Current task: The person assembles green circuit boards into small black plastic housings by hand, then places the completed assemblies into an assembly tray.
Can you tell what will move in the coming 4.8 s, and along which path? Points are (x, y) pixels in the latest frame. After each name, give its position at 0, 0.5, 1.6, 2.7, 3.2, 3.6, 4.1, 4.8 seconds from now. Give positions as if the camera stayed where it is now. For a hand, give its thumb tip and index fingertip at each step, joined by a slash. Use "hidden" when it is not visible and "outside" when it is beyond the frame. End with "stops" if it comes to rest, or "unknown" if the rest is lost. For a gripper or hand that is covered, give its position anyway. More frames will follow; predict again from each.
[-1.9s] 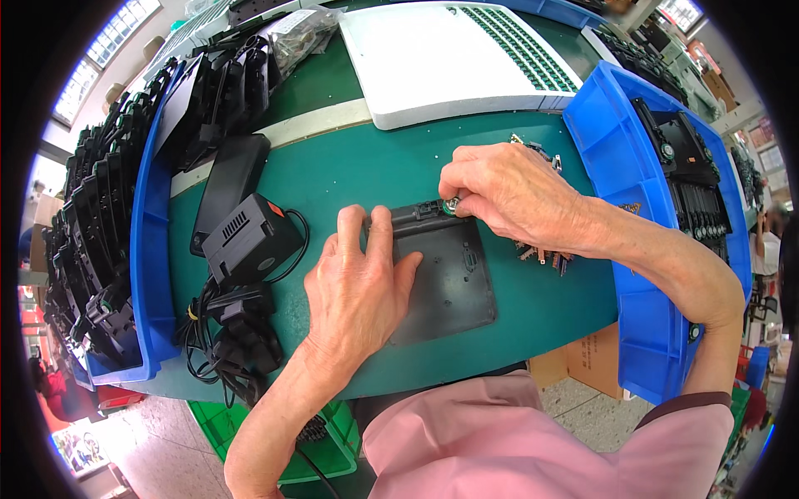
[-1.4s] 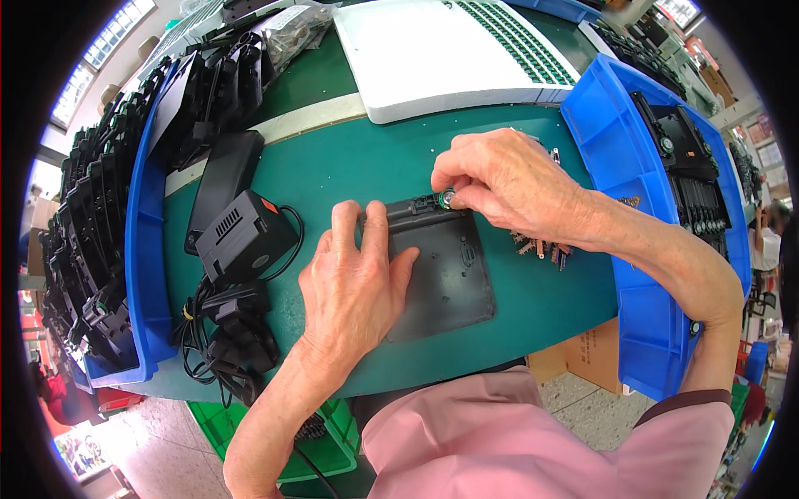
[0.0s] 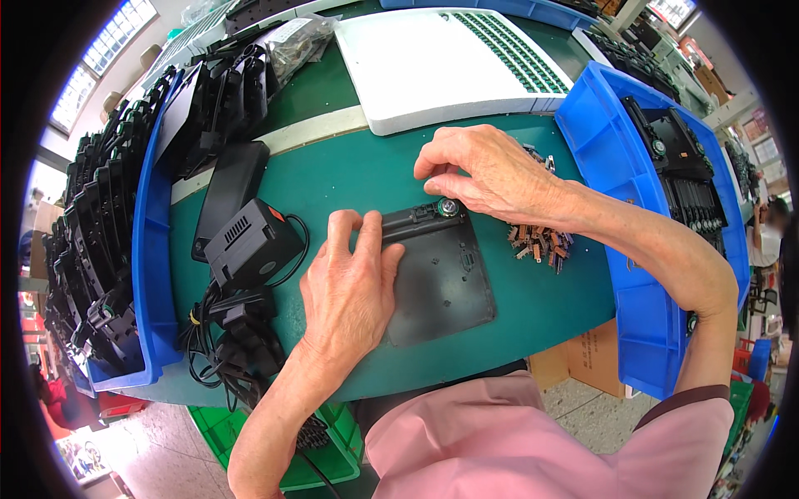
round green circuit board: (448, 207) (450, 205) (449, 207) (432, 211) (432, 210) (436, 207) (438, 207) (431, 207)
small copper-colored switch board: hidden hidden hidden (455, 223) (456, 241) (458, 246) (462, 260) (454, 260)
left hand: (396, 256)/(372, 222) (373, 245)/(376, 207) (366, 253)/(371, 211) (369, 257)/(380, 224) (369, 257)/(380, 224) (370, 251)/(380, 221) (372, 251)/(381, 223) (366, 258)/(374, 223)
right hand: (437, 187)/(433, 178) (450, 231)/(431, 194) (504, 170)/(489, 166) (471, 223)/(456, 221) (473, 243)/(462, 240) (477, 257)/(468, 249) (478, 261)/(467, 253) (465, 216)/(447, 190)

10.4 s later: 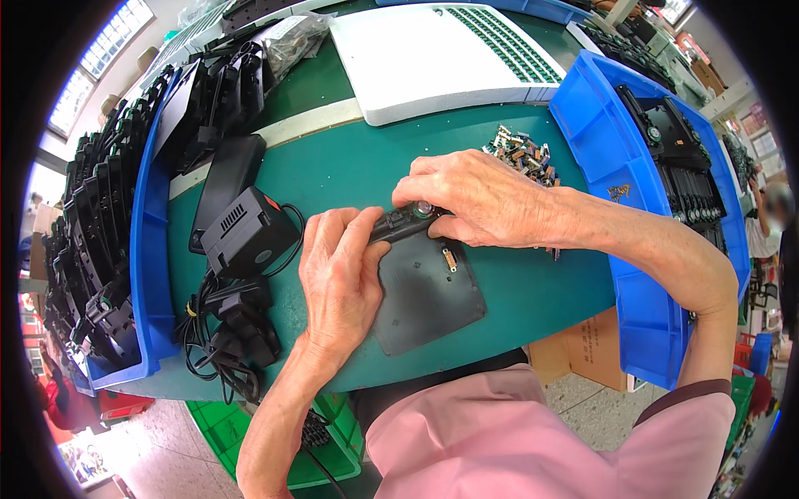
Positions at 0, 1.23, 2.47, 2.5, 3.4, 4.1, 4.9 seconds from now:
black plastic housing: (419, 277) (417, 271) (524, 179) (545, 163) (721, 177) (723, 191) (705, 196)
round green circuit board: (423, 208) (415, 198) (568, 120) (594, 114) hidden hidden hidden
small copper-colored switch board: (449, 258) (445, 249) (560, 186) (582, 176) (732, 207) hidden hidden
left hand: (379, 243)/(375, 212) (373, 239)/(369, 207) (319, 220)/(311, 180) (315, 221)/(308, 183) (317, 222)/(308, 193) (309, 234)/(300, 203) (319, 241)/(305, 210)
right hand: (439, 225)/(409, 203) (456, 246)/(451, 229) (572, 140)/(553, 97) (595, 134)/(579, 90) (738, 205)/(744, 195) (732, 213)/(738, 208) (716, 215)/(721, 208)

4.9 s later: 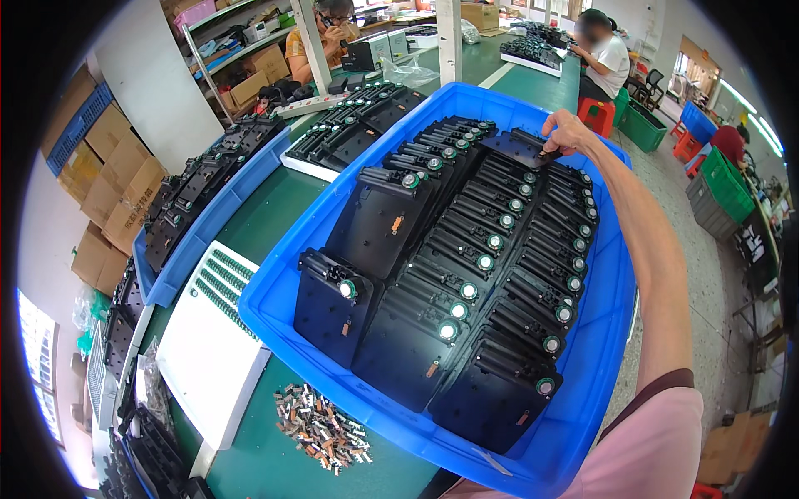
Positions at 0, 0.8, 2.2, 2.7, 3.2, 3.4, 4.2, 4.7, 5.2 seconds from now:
left hand: outside outside outside outside/(252, 498) outside/(253, 498) outside (297, 498)/(274, 485) (300, 494)/(278, 484) (303, 491)/(282, 481)
right hand: (546, 149)/(545, 134) (537, 139)/(539, 126) (521, 173)/(508, 157) (525, 174)/(514, 158) (532, 176)/(519, 157) (523, 166)/(512, 150) (246, 454)/(231, 448) (184, 476)/(166, 477) (155, 465)/(149, 444)

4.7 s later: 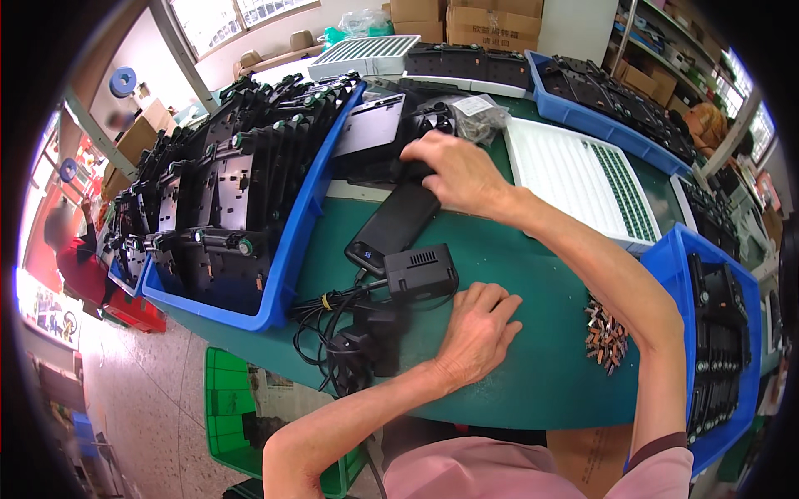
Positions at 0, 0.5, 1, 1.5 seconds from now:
black plastic housing: (370, 127) (373, 124) (540, 166) (534, 331)
left hand: (511, 329)/(518, 302) (515, 330)/(521, 304) (500, 313)/(506, 288) (507, 310)/(501, 278)
right hand: (429, 180)/(408, 155) (388, 137)/(404, 125) (591, 183)/(583, 159) (520, 398)/(523, 387)

